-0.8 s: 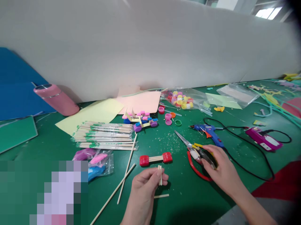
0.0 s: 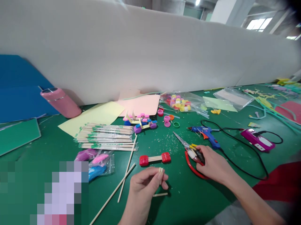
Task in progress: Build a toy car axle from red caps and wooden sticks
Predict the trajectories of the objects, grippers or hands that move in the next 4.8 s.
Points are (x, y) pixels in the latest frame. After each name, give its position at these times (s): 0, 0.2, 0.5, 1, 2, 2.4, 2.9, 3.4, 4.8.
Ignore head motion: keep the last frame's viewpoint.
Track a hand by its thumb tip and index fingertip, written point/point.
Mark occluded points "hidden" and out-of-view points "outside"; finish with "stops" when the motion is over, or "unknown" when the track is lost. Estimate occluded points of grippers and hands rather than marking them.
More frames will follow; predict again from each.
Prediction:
red and yellow handled scissors: (192, 152) (196, 151) (199, 165) (193, 186) (193, 188) (193, 188) (190, 186) (190, 186) (188, 183)
bunch of short wooden sticks: (161, 175) (159, 175) (160, 175) (160, 187) (162, 193) (162, 191) (160, 189) (161, 188) (159, 184)
left hand: (165, 173)/(167, 175) (162, 170)/(166, 174) (163, 172)/(166, 175) (164, 189)/(164, 187) (166, 195)/(171, 197) (164, 195)/(169, 198) (163, 193)/(168, 196) (162, 192)/(168, 195) (161, 187)/(166, 188)
right hand: (200, 162)/(196, 150) (201, 160)/(197, 150) (198, 182)/(193, 158) (201, 204)/(191, 175) (198, 200)/(188, 176) (195, 195)/(191, 181) (192, 194)/(191, 183) (191, 206)/(193, 184) (189, 202)/(190, 183)

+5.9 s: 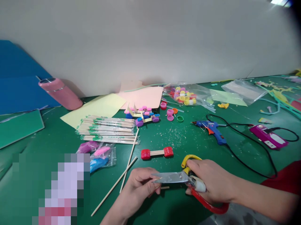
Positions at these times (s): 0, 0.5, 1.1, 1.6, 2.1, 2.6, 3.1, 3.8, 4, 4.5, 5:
red and yellow handled scissors: (191, 180) (194, 167) (197, 148) stops
bunch of short wooden sticks: (159, 181) (160, 173) (158, 169) (164, 169) (164, 168) (164, 170) (164, 171) (166, 172) (166, 172) (162, 171) (163, 171)
left hand: (162, 182)/(163, 194) (160, 171)/(162, 176) (161, 162)/(161, 164) (167, 163)/(166, 168) (166, 162)/(165, 169) (167, 164)/(166, 172) (167, 165)/(164, 175) (169, 166)/(169, 173) (170, 167)/(170, 171) (166, 165)/(166, 168) (164, 176)/(168, 173)
right hand: (189, 191)/(190, 178) (186, 178)/(191, 169) (192, 164)/(192, 150) (160, 184)/(160, 158) (160, 187)/(161, 155) (160, 186)/(161, 161) (162, 189)/(164, 155) (163, 187)/(163, 163) (163, 185)/(162, 163) (194, 159)/(192, 148) (205, 159)/(202, 145)

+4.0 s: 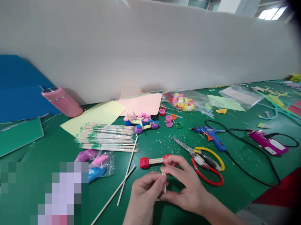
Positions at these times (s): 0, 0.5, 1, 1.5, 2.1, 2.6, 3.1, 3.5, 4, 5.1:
red and yellow handled scissors: (198, 158) (198, 158) (197, 157) (202, 169) (194, 191) (194, 192) (193, 194) (192, 194) (193, 192) (199, 157)
bunch of short wooden sticks: (165, 182) (161, 182) (161, 181) (161, 183) (157, 187) (159, 190) (158, 192) (157, 192) (158, 193) (156, 181)
left hand: (169, 177)/(169, 182) (165, 175)/(165, 178) (163, 186)/(167, 183) (161, 187)/(167, 183) (156, 190)/(164, 188) (155, 193)/(166, 193) (155, 194)/(165, 195) (155, 195)/(165, 200) (159, 194)/(165, 205) (153, 184)/(159, 185)
right hand: (162, 197)/(161, 173) (193, 168)/(191, 157) (206, 167)/(202, 152) (207, 180)/(201, 160) (205, 209)/(190, 175) (201, 206)/(188, 176) (197, 208)/(186, 181) (195, 208)/(187, 186) (194, 201)/(192, 192) (198, 164)/(198, 158)

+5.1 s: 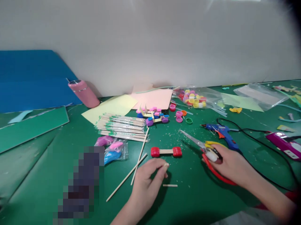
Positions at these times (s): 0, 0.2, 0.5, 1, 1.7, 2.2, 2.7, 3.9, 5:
bunch of short wooden sticks: (167, 166) (158, 161) (159, 165) (152, 158) (148, 161) (149, 162) (151, 164) (157, 168) (158, 164)
single short wooden stick: (170, 186) (170, 186) (170, 186) (169, 184) hidden hidden (176, 166) (160, 167) hidden
left hand: (165, 169)/(170, 170) (157, 164)/(161, 162) (158, 168)/(163, 166) (152, 160)/(155, 160) (150, 157)/(152, 158) (151, 157)/(152, 157) (153, 160)/(155, 163) (159, 163)/(162, 167) (164, 167)/(165, 167)
right hand: (207, 158)/(207, 153) (212, 153)/(213, 145) (194, 161)/(191, 153) (173, 185)/(169, 183) unknown

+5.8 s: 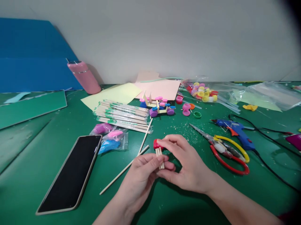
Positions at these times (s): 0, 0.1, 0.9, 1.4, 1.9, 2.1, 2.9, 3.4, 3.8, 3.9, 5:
bunch of short wooden sticks: (160, 159) (160, 158) (167, 164) (167, 164) (168, 160) (169, 164) (168, 165) (168, 164) (167, 164) (167, 164) (165, 166)
left hand: (165, 155)/(170, 159) (165, 155)/(171, 160) (174, 165)/(180, 175) (173, 164)/(178, 168) (168, 165)/(173, 176) (167, 166)/(173, 167) (166, 167)/(170, 167) (166, 165)/(170, 169) (165, 165)/(170, 170) (166, 165)/(170, 171) (164, 165)/(167, 171)
right hand: (161, 171)/(156, 144) (162, 169)/(156, 145) (164, 162)/(164, 164) (163, 157)/(162, 160) (165, 163)/(162, 164) (167, 165)/(166, 171) (165, 167)/(169, 172) (163, 167)/(166, 171) (165, 166)/(168, 172) (166, 166)/(168, 173) (164, 168)/(166, 172)

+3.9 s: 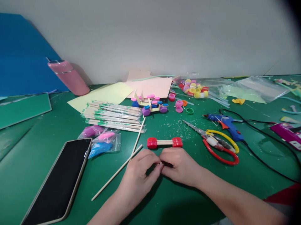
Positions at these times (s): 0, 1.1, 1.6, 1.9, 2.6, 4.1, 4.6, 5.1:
bunch of short wooden sticks: (161, 162) (159, 164) (159, 164) (158, 164) (158, 164) (162, 158) (163, 156) (161, 155)
left hand: (159, 163)/(163, 169) (158, 164)/(161, 170) (159, 164)/(162, 168) (158, 164)/(160, 170) (158, 165)/(160, 169) (151, 153)/(153, 159) (163, 165)/(166, 172) (164, 163)/(165, 175)
right hand: (160, 165)/(162, 171) (159, 167)/(160, 170) (158, 165)/(158, 168) (159, 166)/(159, 169) (159, 167)/(159, 169) (156, 165)/(160, 165) (158, 162)/(162, 164) (159, 161)/(162, 163)

